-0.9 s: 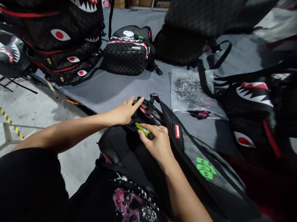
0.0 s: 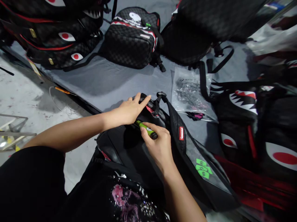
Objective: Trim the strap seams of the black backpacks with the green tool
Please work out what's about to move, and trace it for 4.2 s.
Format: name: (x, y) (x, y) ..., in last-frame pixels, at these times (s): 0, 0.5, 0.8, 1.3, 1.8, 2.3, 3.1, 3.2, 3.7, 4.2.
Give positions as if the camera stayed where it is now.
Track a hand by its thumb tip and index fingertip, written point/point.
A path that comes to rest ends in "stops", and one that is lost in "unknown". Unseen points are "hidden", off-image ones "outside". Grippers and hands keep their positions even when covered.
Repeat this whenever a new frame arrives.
green trimming tool: (147, 129) (146, 129) (148, 129) (146, 129) (147, 130) (148, 130) (148, 129) (149, 130) (150, 130) (166, 123)
black checkered shark backpack: (167, 158) (166, 157) (166, 157) (165, 157) (164, 157) (165, 157) (163, 155) (164, 156) (163, 156) (156, 154)
right hand: (142, 128)/(141, 124) (142, 126)/(141, 124) (143, 129)/(141, 123) (142, 128)/(140, 123) (143, 128)/(141, 123) (142, 128)/(141, 123) (144, 126)/(142, 124) (144, 125)/(143, 125) (143, 124)/(141, 124) (164, 120)/(159, 118)

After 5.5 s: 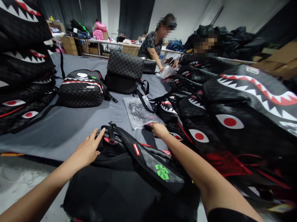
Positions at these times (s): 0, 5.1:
black checkered shark backpack: (255, 111) (52, 184)
left hand: (96, 150)/(104, 129) (88, 172)/(67, 149)
right hand: (151, 129)/(150, 127) (145, 213)/(139, 200)

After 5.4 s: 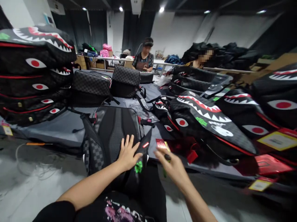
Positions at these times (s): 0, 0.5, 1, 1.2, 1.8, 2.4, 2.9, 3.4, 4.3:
green trimming tool: (166, 158) (148, 140) (145, 141) (143, 142) (148, 139) (147, 136) (147, 135) (148, 136) (147, 133)
black checkered shark backpack: (116, 142) (119, 143) (119, 142) (118, 143) (116, 136) (115, 131) (114, 131) (115, 131) (116, 128)
left hand: (142, 155)/(140, 143) (137, 136)/(139, 135) (142, 135)/(137, 132) (135, 121)/(129, 119) (137, 130)/(133, 131) stops
right hand: (155, 152)/(153, 150) (142, 141)/(146, 134) (139, 145)/(144, 138) (137, 144)/(141, 138) (141, 135)/(142, 137) (140, 132)/(140, 135) stops

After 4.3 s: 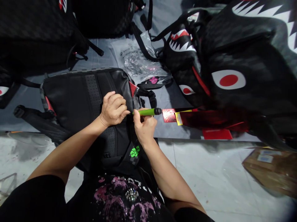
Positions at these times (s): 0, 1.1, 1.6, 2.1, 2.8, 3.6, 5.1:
green trimming tool: (148, 112) (148, 105) (147, 106) (146, 108) hidden (99, 143) (114, 138)
black checkered shark backpack: (90, 117) (92, 116) (92, 116) (93, 121) hidden (115, 154) (117, 146)
left hand: (130, 114)/(125, 110) (130, 112)/(126, 110) (130, 112)/(126, 110) (131, 107)/(124, 107) unknown

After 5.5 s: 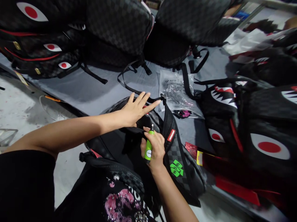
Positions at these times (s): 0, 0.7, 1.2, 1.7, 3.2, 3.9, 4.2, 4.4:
green trimming tool: (149, 144) (161, 137) (158, 134) (155, 133) (149, 131) (152, 133) (151, 132) (150, 130)
black checkered shark backpack: (144, 151) (142, 149) (142, 149) (140, 145) (138, 142) stops
left hand: (136, 125)/(159, 101) (142, 122)/(160, 100) (144, 120)/(159, 100) (144, 119)/(159, 100) (143, 115)/(159, 101) stops
right hand: (144, 139)/(144, 133) (152, 133)/(152, 126) (151, 133)/(147, 127) (148, 131)/(144, 125) (142, 126)/(142, 123) (145, 128)/(145, 126) (144, 127)/(144, 125) (144, 126)/(144, 124)

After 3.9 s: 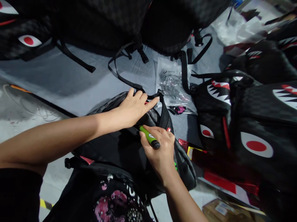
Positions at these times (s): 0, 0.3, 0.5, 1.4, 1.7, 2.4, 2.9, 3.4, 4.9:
green trimming tool: (149, 137) (148, 135) (147, 133) (148, 134) (147, 134) (147, 133) (147, 137) (122, 152) (128, 136)
black checkered shark backpack: (133, 145) (132, 144) (132, 145) (131, 143) (132, 143) (132, 144) (137, 155) (142, 164) (139, 159)
left hand: (138, 113)/(158, 97) (139, 112)/(158, 97) (139, 112)/(157, 97) (141, 110)/(158, 97) (141, 110)/(157, 96) (141, 110)/(158, 96) (126, 117)/(147, 86) (111, 117)/(133, 91) (105, 113)/(130, 91)
right hand: (142, 132)/(141, 127) (141, 130)/(140, 126) (140, 129)/(140, 125) (140, 129)/(140, 126) (139, 129)/(139, 125) (139, 127)/(139, 125) (139, 132)/(139, 128) (117, 151)/(114, 143) (123, 135)/(121, 128)

